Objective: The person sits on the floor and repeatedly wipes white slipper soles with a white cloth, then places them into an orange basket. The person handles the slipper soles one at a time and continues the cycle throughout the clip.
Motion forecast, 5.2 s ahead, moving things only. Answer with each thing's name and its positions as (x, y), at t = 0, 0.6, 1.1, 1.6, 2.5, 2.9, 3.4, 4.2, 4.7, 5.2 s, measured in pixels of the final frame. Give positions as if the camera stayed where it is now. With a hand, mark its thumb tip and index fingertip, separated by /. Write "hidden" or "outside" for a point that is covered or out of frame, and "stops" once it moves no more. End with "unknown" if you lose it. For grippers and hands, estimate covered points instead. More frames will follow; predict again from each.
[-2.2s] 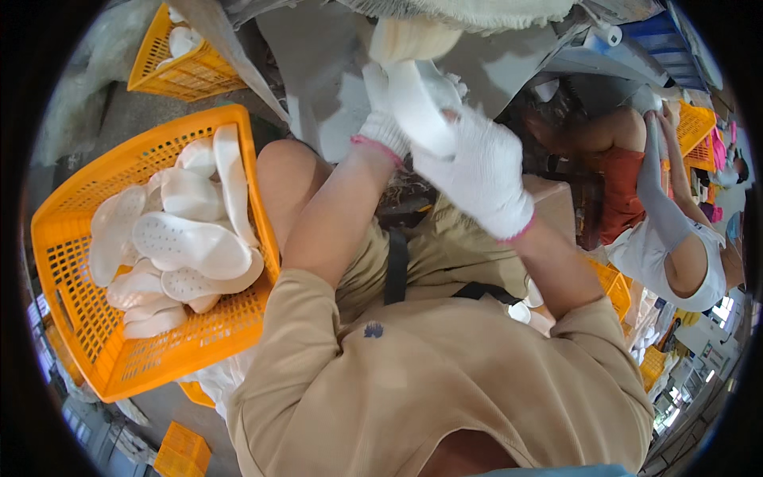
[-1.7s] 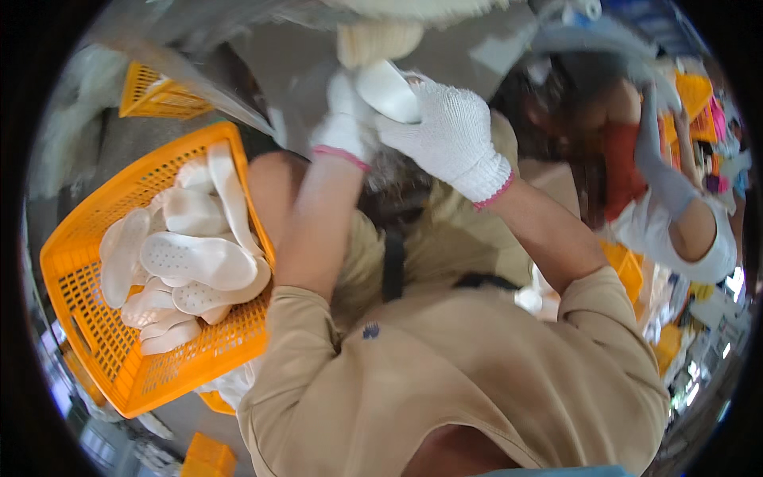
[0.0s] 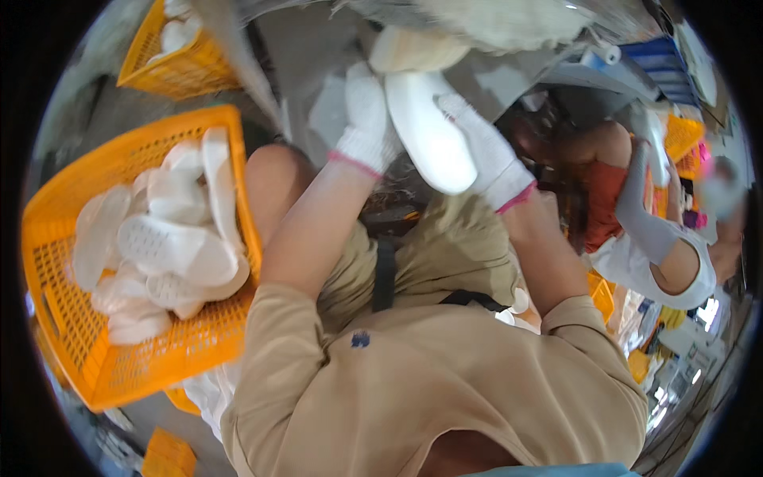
white slipper sole: (176, 249) (176, 249) (181, 250) (482, 172) (440, 115) (520, 91) (475, 119) (411, 102) (407, 147) (412, 117)
left hand: (371, 69)/(390, 66) (359, 79)/(391, 84) (177, 245)/(171, 255) (447, 127)/(450, 117) (417, 131)/(399, 114) (482, 64)/(475, 65) (461, 104)/(447, 97) (396, 74)/(410, 72) (380, 56)/(402, 53) (367, 58)/(417, 55)
right hand: (446, 109)/(423, 109) (451, 136)/(435, 128) (545, 266)/(552, 256) (513, 228)/(512, 204) (482, 43)/(485, 51) (526, 111)/(541, 87) (477, 68)/(488, 66) (392, 124)/(418, 112) (400, 126)/(398, 112) (410, 172)/(429, 140)

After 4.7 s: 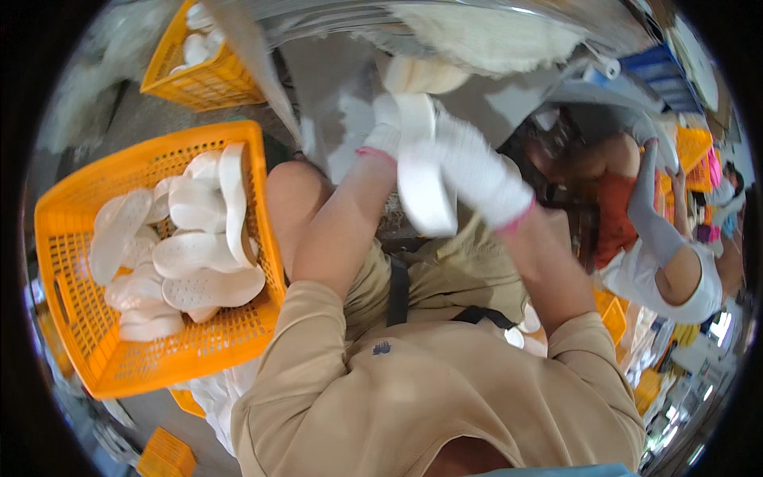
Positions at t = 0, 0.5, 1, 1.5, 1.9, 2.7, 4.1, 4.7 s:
white slipper sole: (422, 165) (427, 134) (408, 129) (411, 136) (417, 179) (425, 178) hidden hidden
white slipper sole: (235, 203) (235, 203) (235, 203) (235, 203) (235, 203) (235, 203) (463, 198) (445, 94)
left hand: (398, 78)/(417, 74) (385, 79)/(432, 77) (380, 84)/(404, 90) (375, 92)/(405, 87) (362, 93)/(390, 93) (373, 106)/(389, 101) (450, 154)/(458, 150) (428, 109)/(387, 94)
right hand: (416, 145)/(414, 131) (425, 188)/(443, 158) (401, 159)/(421, 135) (378, 139)/(400, 117) (407, 182)/(419, 132) (441, 242)/(444, 222) (480, 254)/(481, 226) (529, 77)/(523, 77)

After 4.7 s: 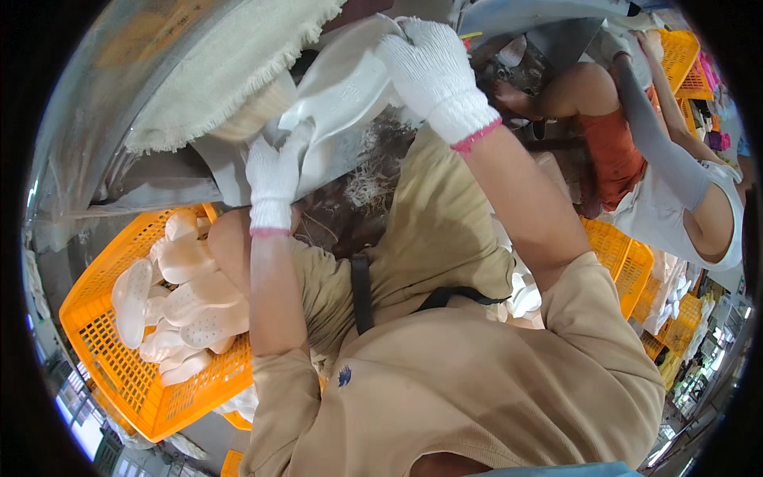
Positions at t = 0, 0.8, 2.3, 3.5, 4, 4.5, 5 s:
white slipper sole: (340, 89) (357, 55) (342, 196) (295, 144) (345, 194) (299, 175) (422, 200)
left hand: (310, 124)/(277, 121) (333, 57)/(331, 62) (291, 103)/(320, 89) (266, 117)/(300, 109) (270, 119)/(289, 104) (257, 120)/(283, 98) (255, 195)/(243, 186)
right hand: (387, 42)/(391, 42) (377, 47)/(405, 35) (296, 222)/(311, 180) (263, 186)/(293, 151) (259, 198)/(272, 165) (325, 241)/(334, 214) (492, 236)/(499, 213)

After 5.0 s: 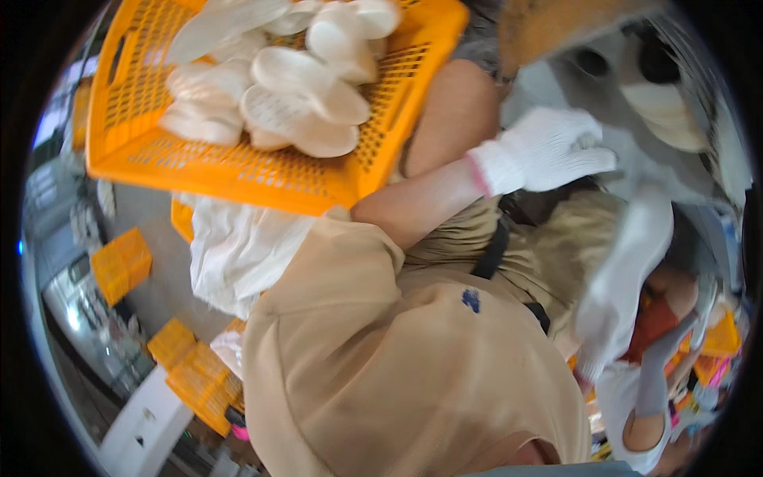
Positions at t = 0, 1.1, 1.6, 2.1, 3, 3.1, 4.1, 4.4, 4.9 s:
white slipper sole: (310, 83) (635, 191) (555, 100) (632, 170) (581, 154) (567, 138) (557, 159) (577, 133) (568, 99)
left hand: (566, 112)/(567, 96) (663, 151)/(667, 154) (587, 129)/(575, 96) (664, 163)/(656, 156) (628, 134)/(635, 156) (600, 81)/(624, 111) (605, 86)/(627, 109) (600, 77)/(622, 101) (597, 80)/(603, 98)
right hand: (594, 304)/(605, 295) (656, 271)/(668, 258) (678, 150)/(669, 150) (672, 219)/(678, 211) (610, 226)/(610, 209) (599, 197)/(608, 184) (597, 172)/(605, 155) (599, 172)/(623, 170) (599, 125)/(624, 129)

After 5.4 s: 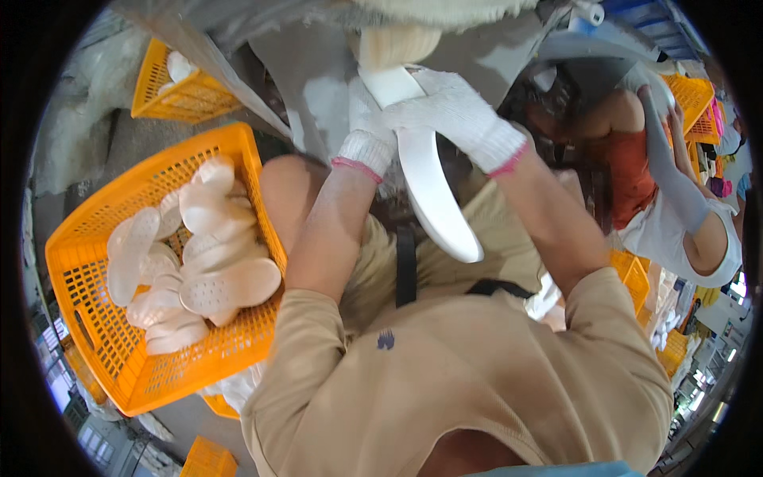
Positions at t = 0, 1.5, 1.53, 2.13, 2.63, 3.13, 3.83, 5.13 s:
white slipper sole: (422, 165) (492, 167) (513, 168) hidden hidden hidden hidden hidden
white slipper sole: hidden hidden hidden hidden (180, 294) (184, 341) (183, 302) (439, 123)
bunch of white slipper soles: (217, 221) (217, 221) (217, 221) (219, 200) (215, 243) (208, 246) hidden (224, 228)
left hand: (369, 75)/(395, 68) (397, 100)/(404, 91) (401, 110)/(403, 98) (237, 207)/(199, 214) (221, 307)/(150, 294) (155, 326)/(122, 334) (189, 308)/(189, 287) (445, 119)/(438, 106)
right hand: (384, 136)/(390, 109) (515, 229)/(511, 192) (521, 234)/(516, 198) (559, 219)/(563, 200) (253, 326)/(194, 255) (229, 266)/(215, 226) (265, 306)/(248, 229) (473, 43)/(479, 44)

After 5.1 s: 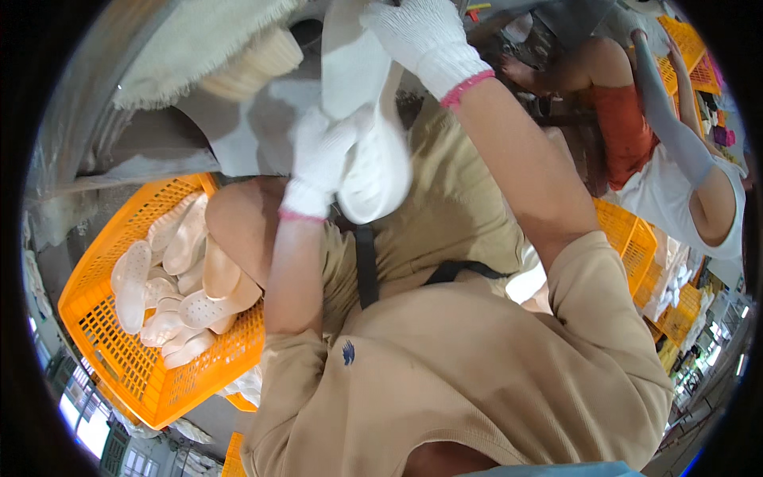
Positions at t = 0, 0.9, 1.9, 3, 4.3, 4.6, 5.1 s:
white slipper sole: (364, 113) (392, 60) (304, 82) (313, 90) (314, 81) (386, 142) (442, 198)
left hand: (368, 108)/(364, 92) (399, 53)/(388, 52) (294, 66)/(331, 49) (284, 62)/(318, 42) (268, 66)/(280, 56) (295, 81)/(328, 61) (419, 160)/(399, 79)
right hand: (382, 13)/(397, 10) (395, 76)/(408, 22) (268, 124)/(295, 111) (303, 133)/(313, 102) (309, 137)/(321, 121) (423, 174)/(428, 145) (448, 161)/(446, 159)

